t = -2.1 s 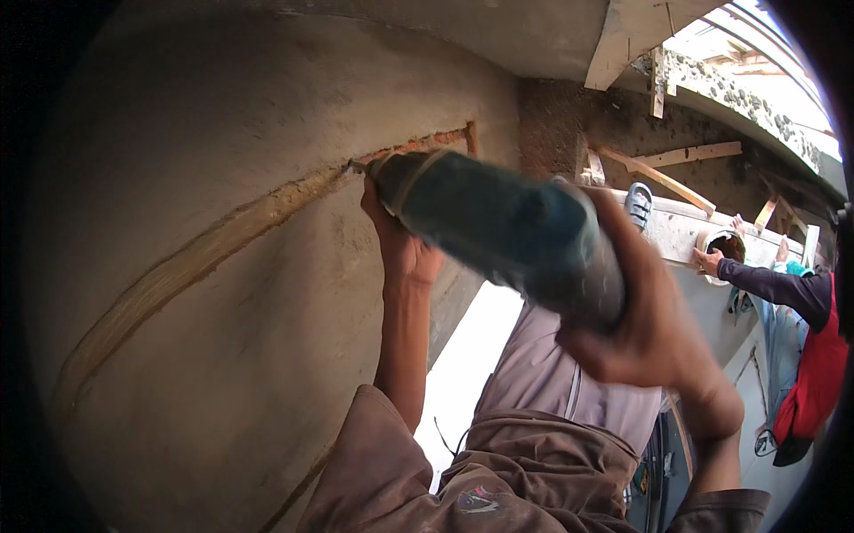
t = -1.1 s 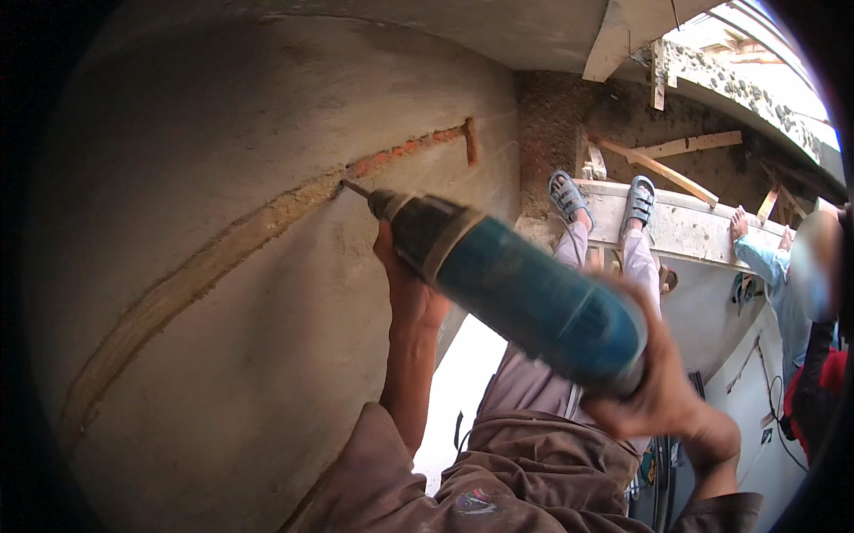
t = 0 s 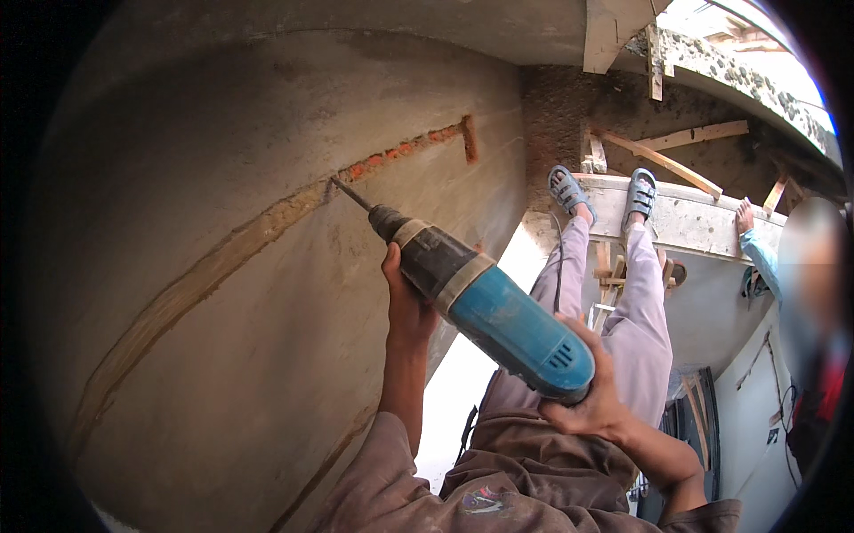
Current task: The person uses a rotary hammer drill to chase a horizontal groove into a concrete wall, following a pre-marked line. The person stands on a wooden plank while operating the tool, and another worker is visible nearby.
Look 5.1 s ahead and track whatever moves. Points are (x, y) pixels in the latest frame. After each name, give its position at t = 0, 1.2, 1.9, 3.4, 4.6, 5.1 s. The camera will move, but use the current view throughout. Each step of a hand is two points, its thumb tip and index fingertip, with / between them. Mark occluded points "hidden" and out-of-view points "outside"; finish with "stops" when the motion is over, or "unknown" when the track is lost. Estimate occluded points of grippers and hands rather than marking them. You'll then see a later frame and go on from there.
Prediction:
teal Makita rotary hammer drill: (483, 302) (492, 267) (473, 332) (488, 267) (456, 314) (522, 182)
left hand: (384, 245)/(429, 234) (376, 223)/(419, 206) (367, 264)/(412, 248) (366, 221)/(417, 206) (366, 245)/(413, 237) (391, 167)/(442, 150)
right hand: (546, 400)/(557, 319) (579, 384)/(589, 281) (535, 439)/(560, 349) (593, 392)/(593, 267) (510, 426)/(526, 334) (667, 275)/(646, 176)

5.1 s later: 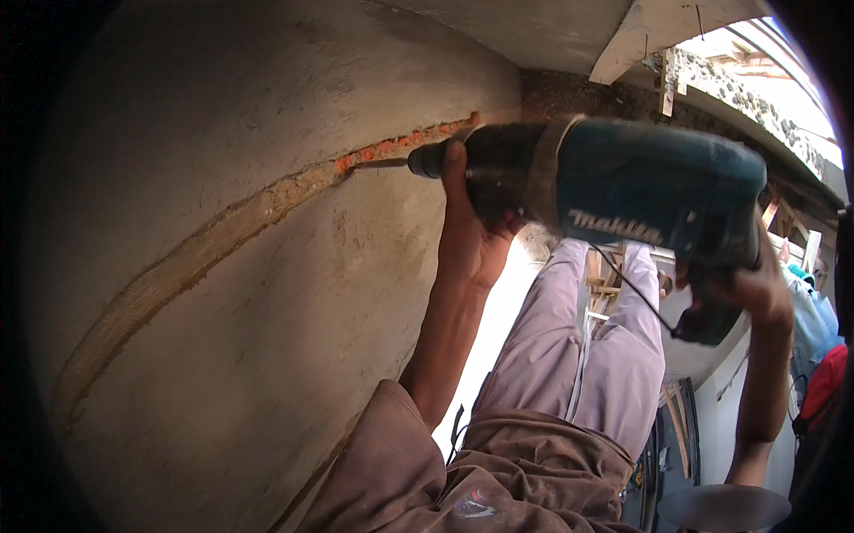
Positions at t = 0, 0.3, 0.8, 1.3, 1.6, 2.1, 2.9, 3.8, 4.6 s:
teal Makita rotary hammer drill: (590, 180) (590, 76) (565, 253) (546, 303) (509, 316) (442, 288) (428, 280) (498, 239) (458, 251)
left hand: (447, 145)/(489, 137) (454, 80)/(492, 84) (459, 183)/(512, 176) (448, 235)/(496, 230) (423, 239)/(470, 234) (383, 224)/(430, 215) (388, 220)/(420, 205) (417, 187)/(462, 182) (398, 204)/(448, 192)
right hand: (722, 283)/(697, 189) (733, 114)/(700, 98) (631, 385)/(657, 285) (600, 413)/(627, 331) (556, 431)/(582, 346) (488, 421)/(499, 312) (485, 401)/(468, 288) (558, 348)/(563, 246) (502, 360)/(506, 255)

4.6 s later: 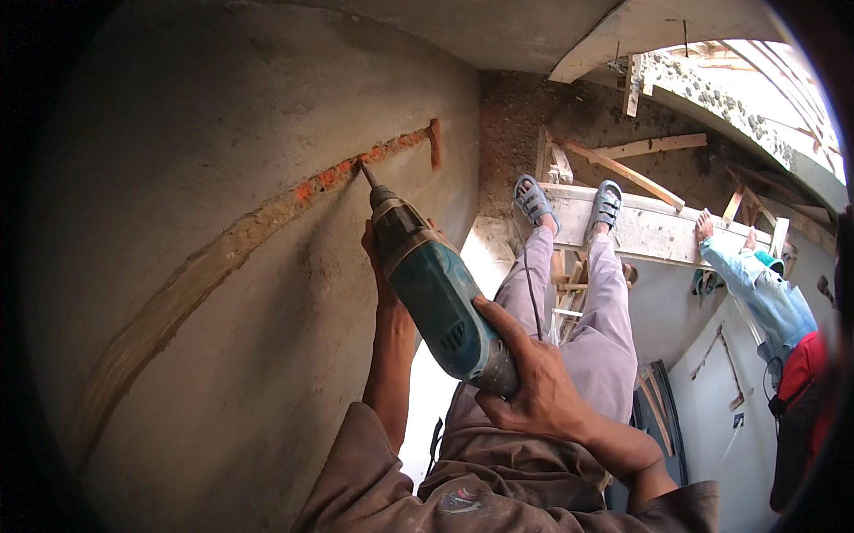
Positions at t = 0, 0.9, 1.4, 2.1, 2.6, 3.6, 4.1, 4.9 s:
teal Makita rotary hammer drill: (431, 282) (434, 313) (423, 309) (510, 327) (535, 377) (452, 399) (517, 380) (398, 426)
left hand: (363, 229)/(413, 214) (368, 247)/(419, 228) (372, 245)/(416, 228) (432, 268)/(470, 262) (398, 324)/(454, 291) (320, 321)/(396, 277) (361, 330)/(426, 291) (287, 329)/(355, 284)
right hand: (487, 393)/(486, 294) (483, 414)/(481, 341) (459, 400)/(455, 339) (547, 410)/(568, 340) (602, 459)/(615, 378) (551, 490)/(556, 413) (600, 466)/(613, 384) (496, 523)/(483, 479)

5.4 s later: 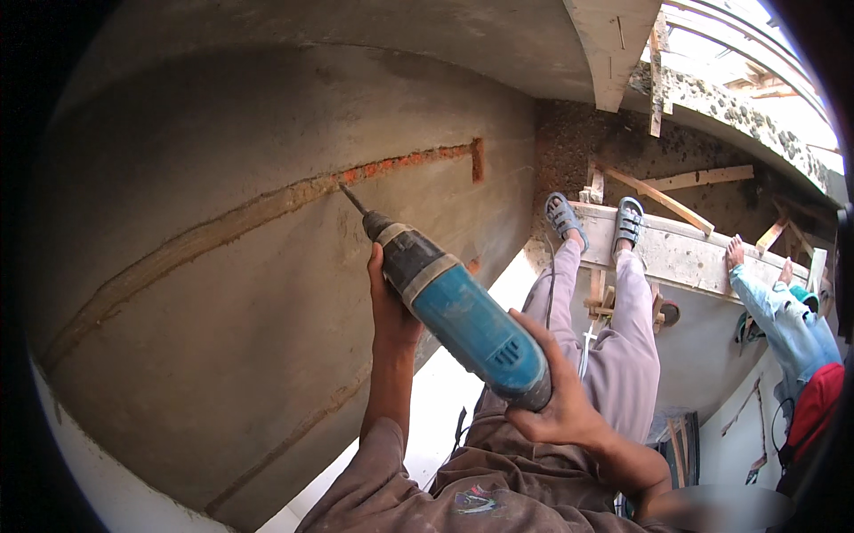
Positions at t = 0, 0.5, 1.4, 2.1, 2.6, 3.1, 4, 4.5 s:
teal Makita rotary hammer drill: (450, 300) (480, 218) (463, 249) (441, 299) (433, 272) (445, 293) (396, 312) (427, 317)
left hand: (371, 248)/(417, 244) (374, 189)/(413, 184) (377, 205)/(414, 202) (359, 249)/(404, 239) (356, 229)/(396, 220) (365, 243)/(407, 238) (331, 256)/(377, 246) (348, 254)/(398, 252)
right hand: (514, 407)/(516, 311) (565, 309)/(547, 228) (533, 361)/(527, 272) (501, 416)/(508, 310) (503, 388)/(500, 280) (497, 401)/(506, 308) (435, 427)/(449, 325) (476, 424)/(492, 331)

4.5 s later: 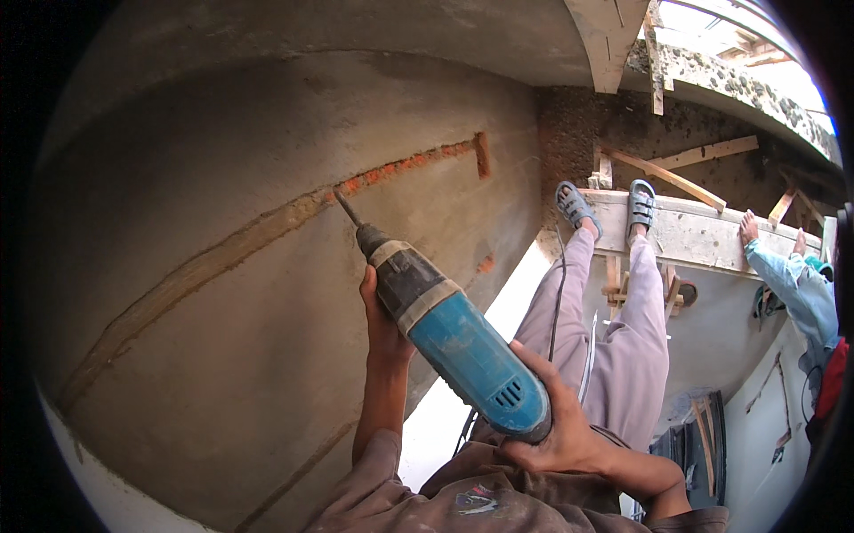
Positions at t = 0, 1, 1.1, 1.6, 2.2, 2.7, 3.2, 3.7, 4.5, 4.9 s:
teal Makita rotary hammer drill: (446, 329) (483, 284) (479, 309) (420, 323) (406, 355) (433, 338) (460, 278) (446, 309) (455, 324) (429, 328)
left hand: (356, 268)/(409, 261) (382, 235)/(427, 224) (379, 251)/(424, 239) (341, 266)/(386, 251) (335, 290)/(383, 274) (346, 271)/(392, 259) (358, 239)/(398, 223) (349, 264)/(395, 244) (355, 266)/(401, 252) (339, 265)/(385, 251)
right hand: (506, 437)/(517, 340) (560, 405)/(560, 295) (552, 422)/(557, 315) (487, 441)/(492, 328) (463, 461)/(463, 372) (487, 436)/(495, 349) (533, 403)/(531, 299) (528, 429)/(525, 317) (525, 437)/(530, 331) (497, 438)/(499, 330)

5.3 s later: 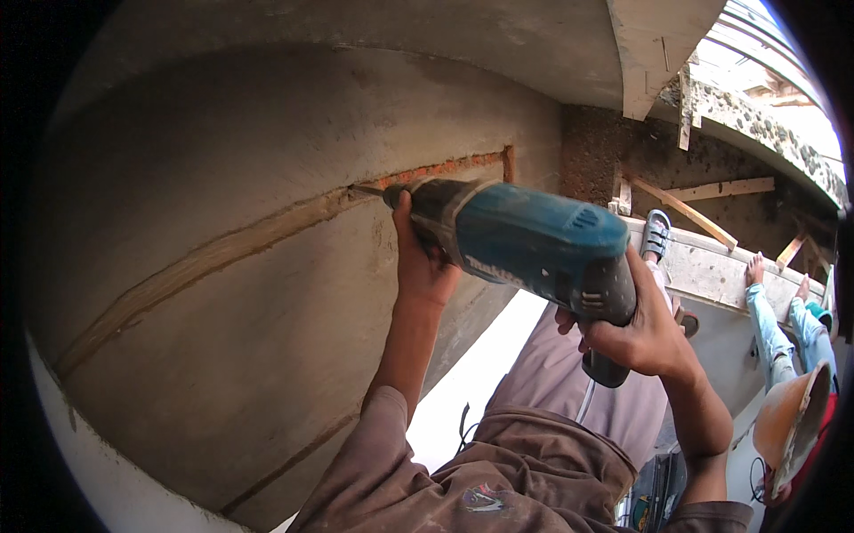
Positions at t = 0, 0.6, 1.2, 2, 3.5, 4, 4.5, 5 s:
teal Makita rotary hammer drill: (504, 237) (479, 319) (445, 318) (372, 351) (405, 323) (345, 229) (343, 200) (425, 254)
left hand: (402, 199)/(438, 192) (398, 260)/(442, 252) (385, 259)/(428, 255) (338, 279)/(378, 272) (365, 255)/(402, 247) (325, 210)/(349, 182) (344, 183)/(361, 161) (355, 209)/(402, 187)
right hand: (586, 337)/(580, 247) (525, 427)/(542, 337) (475, 434)/(494, 344) (400, 472)/(384, 396) (433, 447)/(419, 364) (342, 341)/(281, 208) (319, 254)/(304, 198) (471, 412)/(490, 231)

